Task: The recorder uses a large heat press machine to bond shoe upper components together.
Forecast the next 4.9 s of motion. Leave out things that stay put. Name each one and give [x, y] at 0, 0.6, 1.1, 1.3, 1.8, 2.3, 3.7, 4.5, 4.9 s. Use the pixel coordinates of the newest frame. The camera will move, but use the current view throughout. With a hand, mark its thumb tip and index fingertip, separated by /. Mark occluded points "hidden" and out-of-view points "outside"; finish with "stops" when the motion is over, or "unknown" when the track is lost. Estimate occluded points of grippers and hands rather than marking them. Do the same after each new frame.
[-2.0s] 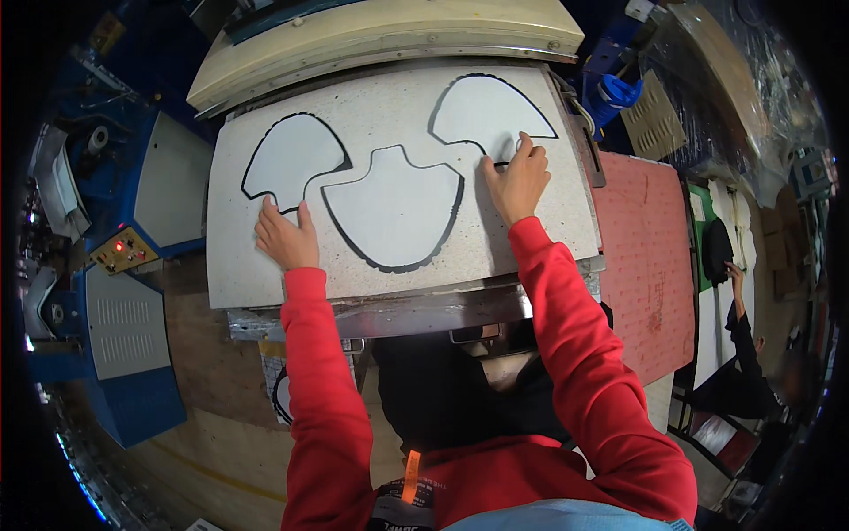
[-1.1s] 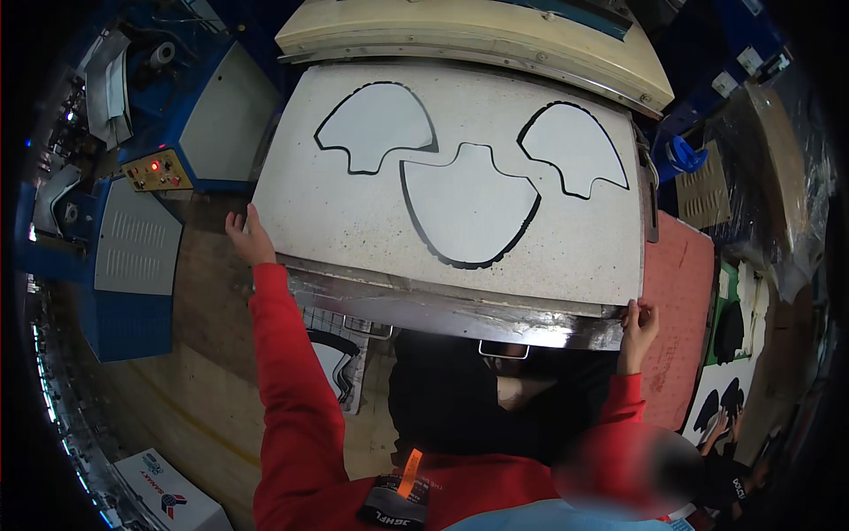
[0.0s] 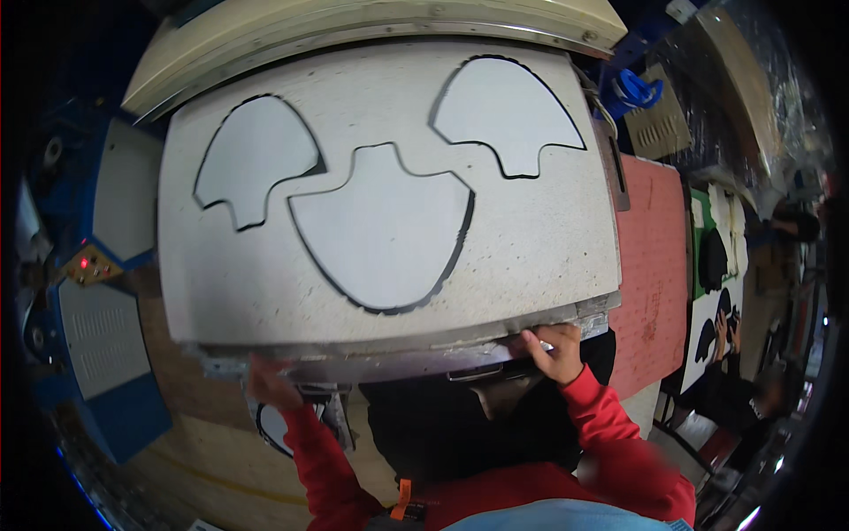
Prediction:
sliding press tray with white board: [391, 219] [391, 272] [376, 286] [369, 238] [354, 187] [366, 174] [367, 170] [449, 163] [449, 163]
left hand: [254, 360]/[279, 368] [265, 343]/[286, 347] [352, 356]/[341, 345] [358, 330]/[338, 311] [341, 275]/[330, 260] [335, 255]/[325, 232] [311, 234]/[302, 209] [378, 364]/[365, 355] [394, 385]/[359, 376]
right hand: [526, 333]/[537, 348] [523, 310]/[525, 319] [671, 209]/[699, 150] unknown

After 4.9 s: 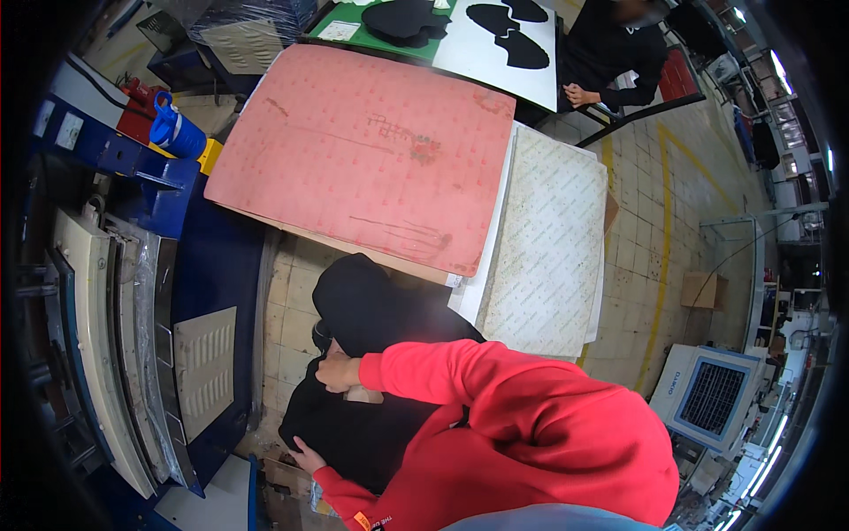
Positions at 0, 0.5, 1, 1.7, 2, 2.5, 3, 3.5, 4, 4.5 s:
left hand: [296, 436]/[289, 446] [308, 417]/[287, 415] [338, 389]/[327, 385] [347, 378]/[338, 373] [347, 380]/[339, 373] [258, 369]/[250, 364] [189, 357]/[174, 350] [182, 345]/[169, 342] [182, 336]/[171, 333] [190, 353]/[174, 341]

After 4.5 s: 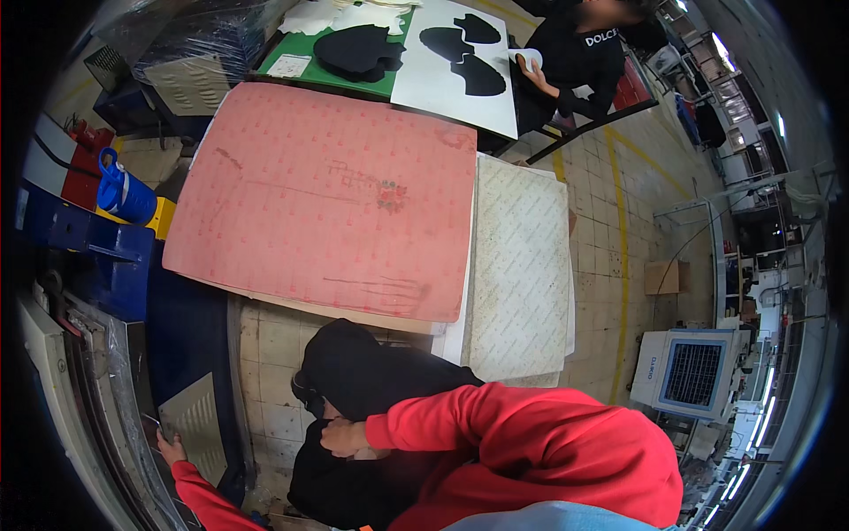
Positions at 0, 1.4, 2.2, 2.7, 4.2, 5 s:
sliding press tray with white board: [117, 412] [123, 424] [145, 444] [157, 441] [195, 461] [195, 461]
left hand: [177, 435]/[158, 424] [193, 445]/[176, 441] [227, 451]/[211, 449] [253, 457]/[251, 460] [184, 520]/[175, 528] outside

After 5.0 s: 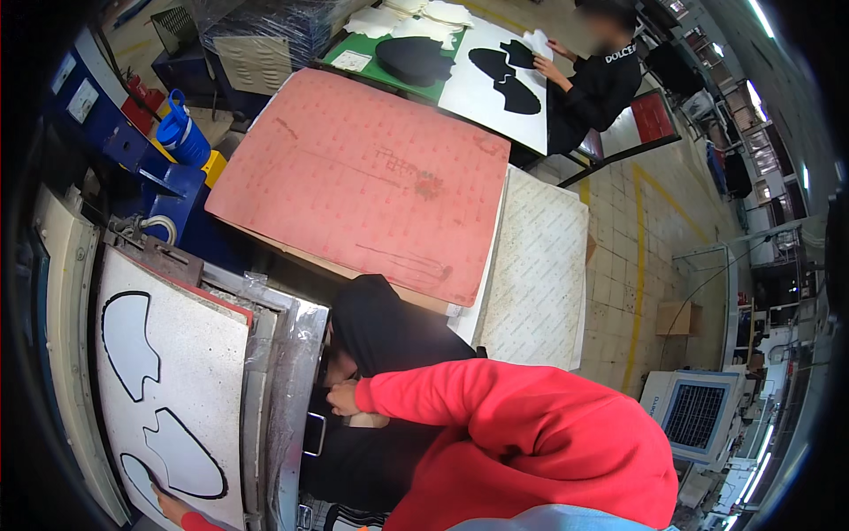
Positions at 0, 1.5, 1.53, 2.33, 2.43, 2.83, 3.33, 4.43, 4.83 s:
white shoe upper piece with black edge: [129, 341] [102, 355] [104, 374] [189, 465] [189, 467] [202, 481] [330, 433] [369, 500] [369, 503]
left hand: [169, 499]/[154, 488] [99, 394]/[91, 383] [91, 392]/[82, 384] [153, 444]/[141, 436] [150, 442]/[137, 434] [166, 473]/[159, 469] [351, 478]/[328, 469] [408, 486]/[392, 456] [407, 479]/[412, 463]
right hand: [336, 414]/[338, 404] [335, 414]/[340, 407] [337, 408]/[343, 402] [336, 415]/[339, 406] [335, 416]/[338, 406] [337, 431]/[337, 420] [338, 420]/[332, 408] [380, 485]/[369, 466] [368, 499]/[362, 467]

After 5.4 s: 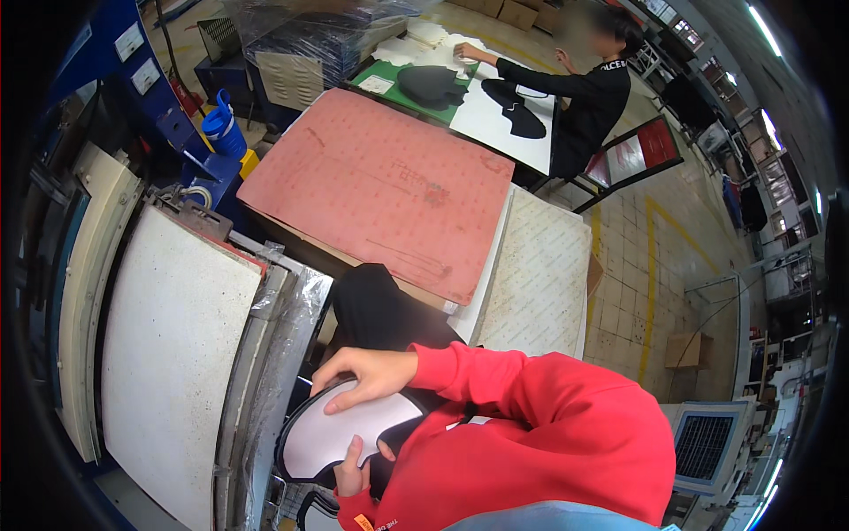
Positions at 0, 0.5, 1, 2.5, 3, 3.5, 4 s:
white shoe upper piece with black edge: [338, 431] [332, 424] [352, 424] [206, 454] [219, 446] outside outside
left hand: [354, 438]/[361, 428] [365, 435]/[382, 435] [367, 452]/[399, 426] [252, 461]/[256, 457] [252, 459]/[256, 455] outside [350, 523]/[356, 515]
right hand: [333, 414]/[319, 403] [321, 397]/[318, 384] [340, 404]/[332, 389] [329, 401]/[338, 397] [330, 392]/[331, 390] [340, 380]/[348, 363] [337, 375]/[344, 360]

